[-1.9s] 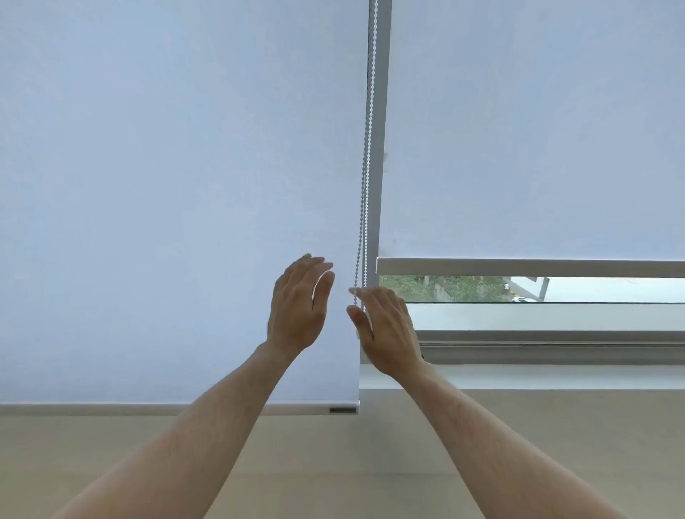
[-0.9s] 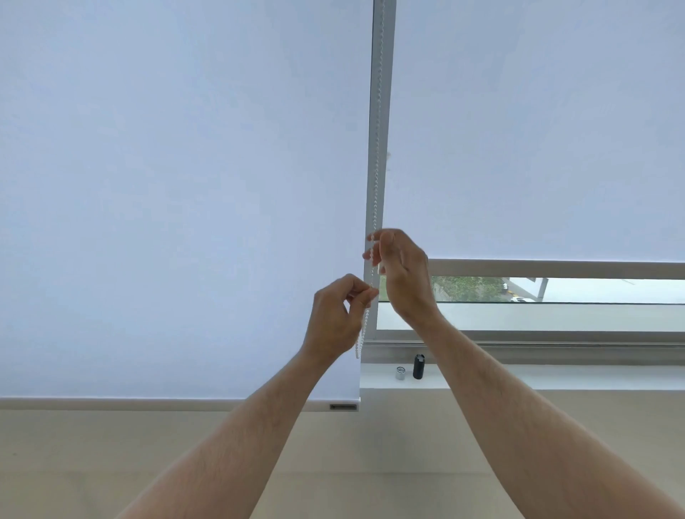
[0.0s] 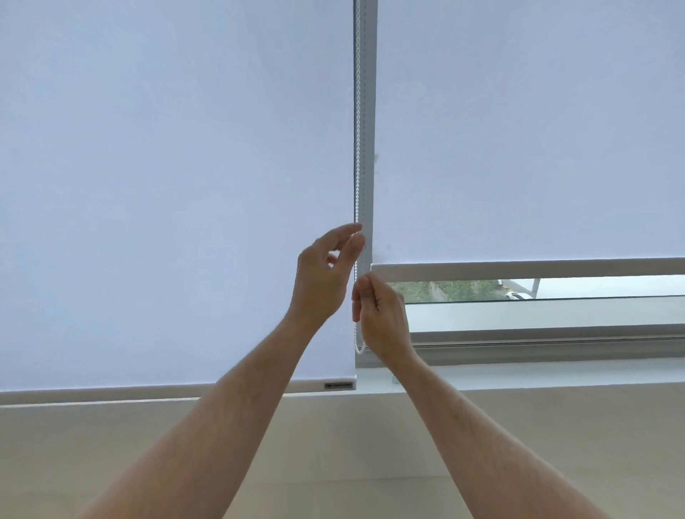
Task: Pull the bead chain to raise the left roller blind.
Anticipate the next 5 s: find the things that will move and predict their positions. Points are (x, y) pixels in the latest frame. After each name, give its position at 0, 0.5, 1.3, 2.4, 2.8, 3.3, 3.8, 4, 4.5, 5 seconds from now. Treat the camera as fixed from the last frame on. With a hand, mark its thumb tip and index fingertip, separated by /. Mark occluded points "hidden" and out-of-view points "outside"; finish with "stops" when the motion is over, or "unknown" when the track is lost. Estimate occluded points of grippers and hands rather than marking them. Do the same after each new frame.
white bead chain loop: (359, 182) (357, 178) (362, 170) (363, 152) (370, 164) (357, 160) (366, 161) (367, 164) (364, 155) (361, 127)
white roller blind: (178, 195) (179, 181) (175, 158) (159, 133) (162, 123) (164, 95) (163, 83) (157, 77) (166, 59) (154, 21)
left hand: (361, 236)/(367, 229) (364, 282)/(368, 289) (339, 228)/(351, 231) (368, 281)/(370, 292) (341, 224)/(356, 226) (361, 206)/(367, 219) (376, 250)/(377, 261) (372, 263)/(373, 276) (345, 220)/(360, 231) (374, 141)/(383, 158)
right hand: (363, 279)/(355, 302) (389, 261)/(360, 281) (367, 246)/(358, 264) (372, 173)/(355, 189) (375, 201)/(362, 221) (360, 262)/(350, 281) (375, 134)/(360, 144) (368, 137)/(350, 147) (370, 187)/(358, 207) (365, 225)/(351, 242)

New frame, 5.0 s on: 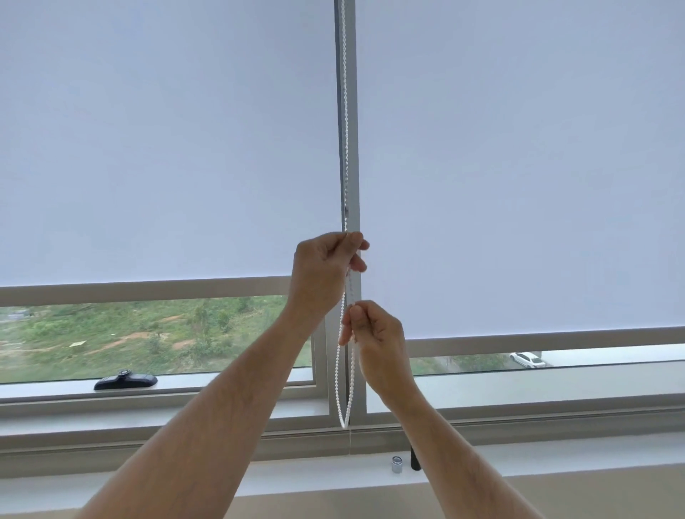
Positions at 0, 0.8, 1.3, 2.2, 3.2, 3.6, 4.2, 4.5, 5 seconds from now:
white bead chain loop: (347, 219) (357, 205) (351, 201) (360, 208) (349, 175) (343, 152) (353, 123) (361, 77) (361, 85)
white roller blind: (169, 147) (140, 97) (133, 47) outside outside outside outside outside outside
left hand: (358, 235)/(367, 249) (372, 303)/(381, 313) (346, 211)/(362, 218) (368, 266)/(380, 272) (349, 143)/(360, 156) (351, 164)/(360, 173) (346, 174)/(361, 199) (322, 50)/(345, 84) (366, 11)/(376, 35)
right hand: (353, 309)/(340, 327) (358, 186)/(346, 202) (359, 248)/(351, 274) (363, 143)/(343, 171) (348, 248)/(339, 271) (390, 146)/(350, 171) (355, 61)/(340, 89) (363, 99)/(349, 129) (369, 129)/(342, 161)

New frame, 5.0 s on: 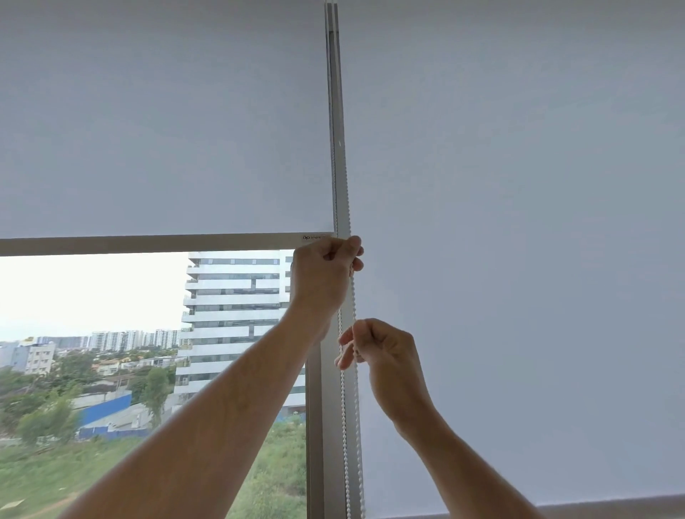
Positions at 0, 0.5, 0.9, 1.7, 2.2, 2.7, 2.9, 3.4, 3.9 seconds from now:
white bead chain loop: (352, 284) (356, 257) (350, 269) (343, 260) (344, 232) (347, 252) (349, 237) (337, 230) (333, 223)
white roller blind: (165, 124) (156, 104) (148, 97) (152, 67) (132, 49) (122, 42) (133, 41) (135, 19) (126, 8)
left hand: (354, 240)/(362, 253) (366, 282)/(371, 301) (354, 305)/(358, 329) (349, 216)/(356, 234) (354, 242)/(360, 264) (357, 285)/(359, 308) (346, 277)/(357, 302) (334, 171)/(346, 202) (339, 199)/(349, 223)
right hand: (359, 317)/(338, 343) (368, 210)/(342, 229) (350, 218)/(337, 239) (342, 284)/(330, 312) (368, 217)/(343, 259) (348, 202)/(333, 220) (352, 200)/(338, 222) (341, 243)/(322, 271) (371, 204)/(339, 240)

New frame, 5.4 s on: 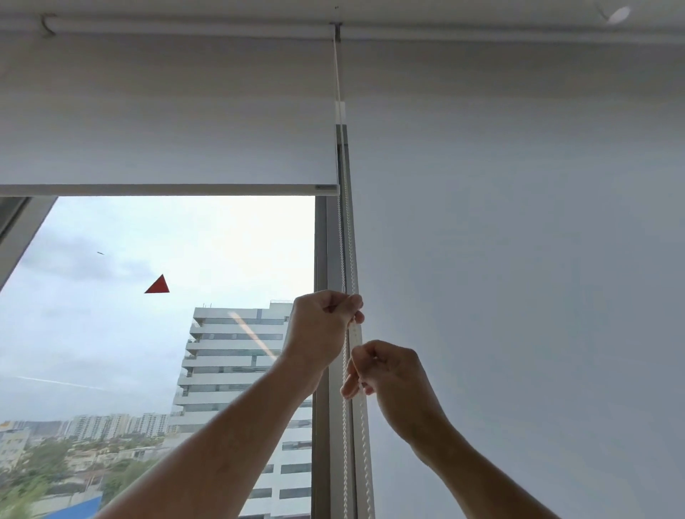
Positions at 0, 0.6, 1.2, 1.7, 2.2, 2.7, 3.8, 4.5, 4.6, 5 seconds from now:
white bead chain loop: (350, 300) (363, 281) (348, 293) (351, 286) (362, 294) (360, 288) (359, 297) (352, 302) (351, 313) (351, 384)
white roller blind: (169, 111) (161, 103) (171, 96) (173, 93) (169, 85) (175, 87) (175, 82) (166, 78) (171, 85) hidden
left hand: (357, 295)/(363, 306) (380, 361)/(383, 378) (331, 288)/(347, 314) (351, 293)/(358, 307) (370, 355)/(381, 375) (343, 347)/(363, 372) (373, 347)/(371, 358) (366, 376)/(366, 384) (365, 381)/(364, 383) (358, 430)/(357, 422)
right hand: (356, 335)/(346, 373) (361, 276)/(346, 298) (356, 320)/(339, 351) (365, 340)/(331, 383) (369, 265)/(349, 292) (367, 301)/(354, 329) (382, 302)/(358, 332) (352, 325)/(343, 338) (352, 338)/(344, 353) (372, 398)/(364, 417)

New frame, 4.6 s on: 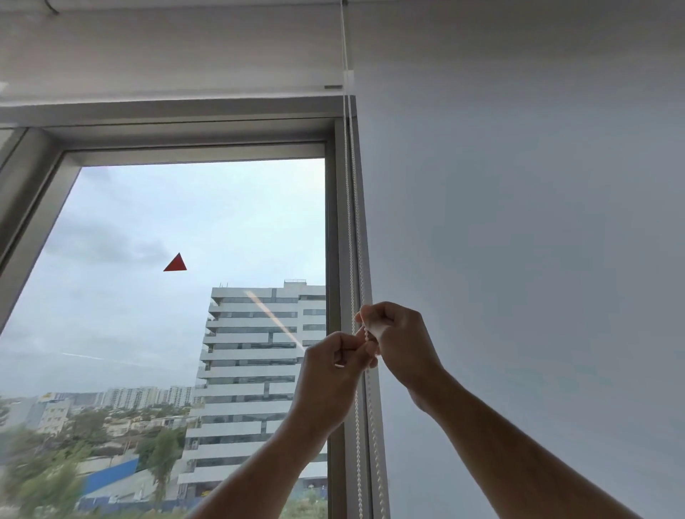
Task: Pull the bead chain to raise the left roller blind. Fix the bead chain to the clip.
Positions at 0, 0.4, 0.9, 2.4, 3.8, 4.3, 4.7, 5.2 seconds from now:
white bead chain loop: (362, 284) (362, 352) (371, 476) outside outside outside outside outside
left hand: (376, 348)/(375, 351) (370, 393)/(369, 386) outside/(371, 517) outside outside outside outside outside
right hand: (363, 309)/(355, 323) (383, 365)/(376, 382) outside outside outside outside outside outside

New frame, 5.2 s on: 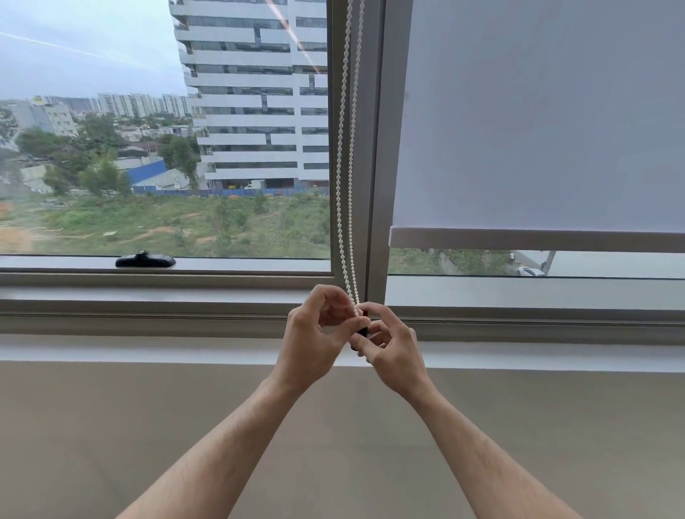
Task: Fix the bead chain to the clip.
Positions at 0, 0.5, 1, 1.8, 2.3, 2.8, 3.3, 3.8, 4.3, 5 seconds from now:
white bead chain loop: (345, 171) (374, 169) (373, 171) (369, 180) (367, 180) (367, 183) (383, 175) (390, 164) (396, 158) (385, 158)
black chain clip body: (361, 332) (360, 321) (360, 318) (356, 323) (353, 324) (353, 325) (359, 319) (361, 314) (354, 313) (349, 315)
small clear clip cap: (409, 350) (409, 350) (409, 350) (409, 350) (409, 350) (404, 350) (383, 305) (378, 275) (361, 281) (351, 289)
left hand: (365, 319)/(350, 304) (360, 306)/(361, 292) (372, 328)/(368, 302) (366, 328)/(362, 302) (364, 331)/(360, 304) (365, 331)/(360, 302) (376, 323)/(366, 296) (382, 315)/(373, 290) (371, 315)/(362, 290) (367, 315)/(362, 295)
right hand: (350, 335)/(355, 308) (346, 333)/(354, 302) (349, 337)/(372, 301) (403, 348)/(407, 341) (399, 354)/(409, 348) (397, 352)/(401, 350) (369, 313)/(371, 303) (364, 290)/(378, 267) (369, 279)/(351, 272) (361, 286)/(342, 280)

